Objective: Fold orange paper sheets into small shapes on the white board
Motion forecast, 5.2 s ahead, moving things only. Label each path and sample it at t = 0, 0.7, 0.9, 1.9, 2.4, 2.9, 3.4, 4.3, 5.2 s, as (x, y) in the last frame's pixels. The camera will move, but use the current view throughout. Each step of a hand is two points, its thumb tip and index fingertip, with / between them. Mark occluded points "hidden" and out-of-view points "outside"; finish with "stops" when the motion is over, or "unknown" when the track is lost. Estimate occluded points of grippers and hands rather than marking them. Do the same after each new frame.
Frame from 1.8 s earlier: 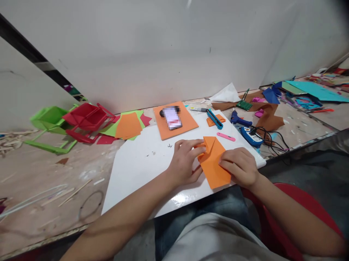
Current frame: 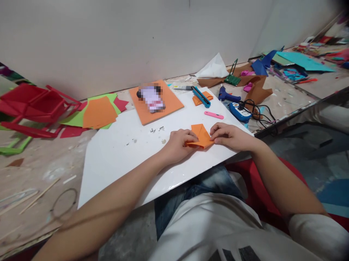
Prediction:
left hand: (198, 146)/(200, 146) (197, 157)/(204, 150) (196, 145)/(199, 148) (193, 142)/(188, 133) (201, 158)/(202, 149) (201, 163)/(203, 149) (191, 152)/(190, 152) (193, 147)/(197, 145) (197, 145)/(197, 131)
right hand: (211, 141)/(209, 143) (209, 147)/(208, 147) (210, 143)/(210, 147) (212, 144)/(215, 144) (211, 144)/(214, 143) (210, 145)/(213, 143) (210, 145)/(214, 143) (205, 151)/(198, 136) (203, 146)/(200, 137)

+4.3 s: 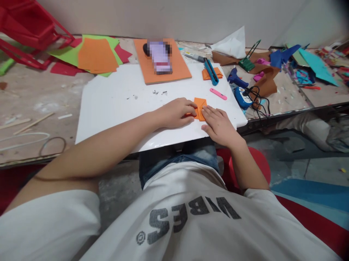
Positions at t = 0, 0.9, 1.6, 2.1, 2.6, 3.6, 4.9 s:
creased orange origami paper: (200, 109) (198, 109) (182, 74) (171, 79) (173, 82) (176, 82) (177, 84)
left hand: (192, 118)/(195, 118) (195, 119)/(198, 106) (183, 77)/(180, 77) (172, 81)/(167, 73) (174, 77)/(167, 77) (174, 81)/(166, 81) (180, 88)/(176, 77)
right hand: (201, 124)/(198, 111) (201, 120)/(199, 112) (193, 70)/(192, 72) (175, 68)/(182, 77) (178, 61)/(185, 77) (183, 59)/(187, 75) (182, 65)/(180, 77)

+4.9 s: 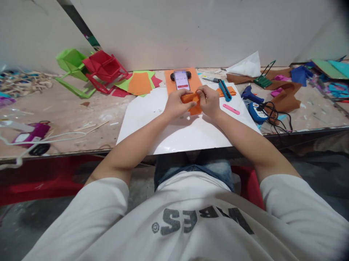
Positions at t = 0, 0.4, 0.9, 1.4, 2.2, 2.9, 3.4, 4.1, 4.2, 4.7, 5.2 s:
creased orange origami paper: (193, 102) (194, 102) (193, 96) (195, 96) (192, 95) (192, 94) (193, 96) (191, 97) stops
left hand: (195, 104)/(192, 96) (195, 105)/(192, 98) (195, 101)/(190, 94) (193, 103)/(191, 97) (188, 93)/(181, 89) (189, 97)/(181, 87) unknown
right hand: (197, 87)/(196, 95) (199, 86)/(196, 92) (190, 97)/(190, 95) (199, 79)/(205, 89) (194, 88)/(200, 96) (195, 95)/(201, 88) (191, 96)/(199, 93) (190, 98)/(196, 95) (190, 97)/(197, 94) (190, 93)/(196, 91) (194, 93)/(195, 93)

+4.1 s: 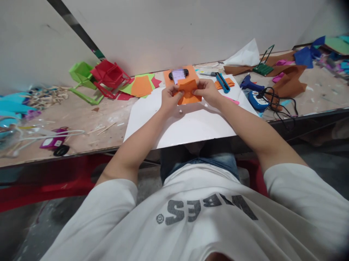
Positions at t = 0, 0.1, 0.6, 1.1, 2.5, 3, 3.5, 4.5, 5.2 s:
left hand: (186, 90)/(180, 91) (185, 89)/(180, 91) (181, 87)/(177, 89) (185, 91)/(178, 91) (187, 93)/(184, 98) (186, 93)/(182, 99) (189, 92)/(187, 95) (180, 89)/(175, 89) (185, 94)/(177, 94)

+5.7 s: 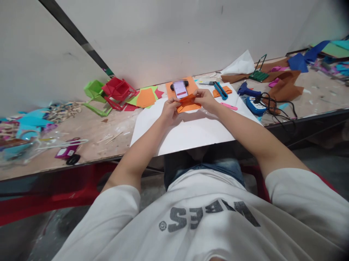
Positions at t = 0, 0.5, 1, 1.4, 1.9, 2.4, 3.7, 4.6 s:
left hand: (181, 105)/(178, 102) (184, 104)/(178, 104) (187, 105)/(183, 104) (189, 103)/(185, 106) (187, 101)/(183, 103) (189, 101)/(184, 106) (181, 103)/(181, 107) (183, 100)/(179, 100)
right hand: (190, 103)/(194, 99) (191, 103)/(191, 103) (189, 101)/(190, 99) (188, 102)/(189, 102) (188, 100)/(190, 102) (189, 100)/(190, 102) (193, 96)/(191, 99) (184, 98)/(187, 99)

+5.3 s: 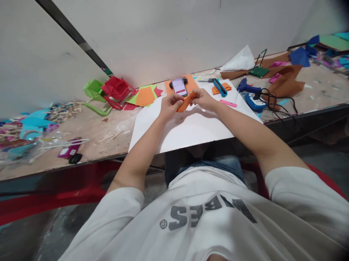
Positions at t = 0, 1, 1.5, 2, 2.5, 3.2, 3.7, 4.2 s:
creased orange origami paper: (186, 102) (185, 103) (186, 106) (184, 108) (184, 107) (182, 111) (182, 103) (182, 101)
left hand: (185, 99)/(181, 101) (189, 102)/(186, 106) (188, 102)/(184, 105) (186, 102)/(177, 108) (183, 99)/(180, 106) (182, 99)/(174, 108) (184, 100)/(179, 106) (183, 100)/(178, 107)
right hand: (189, 104)/(188, 100) (183, 100)/(185, 91) (185, 94)/(185, 94) (185, 100)/(185, 99) (184, 98)/(185, 97) (181, 105)/(183, 102) (183, 97)/(186, 96) (182, 97)/(188, 96)

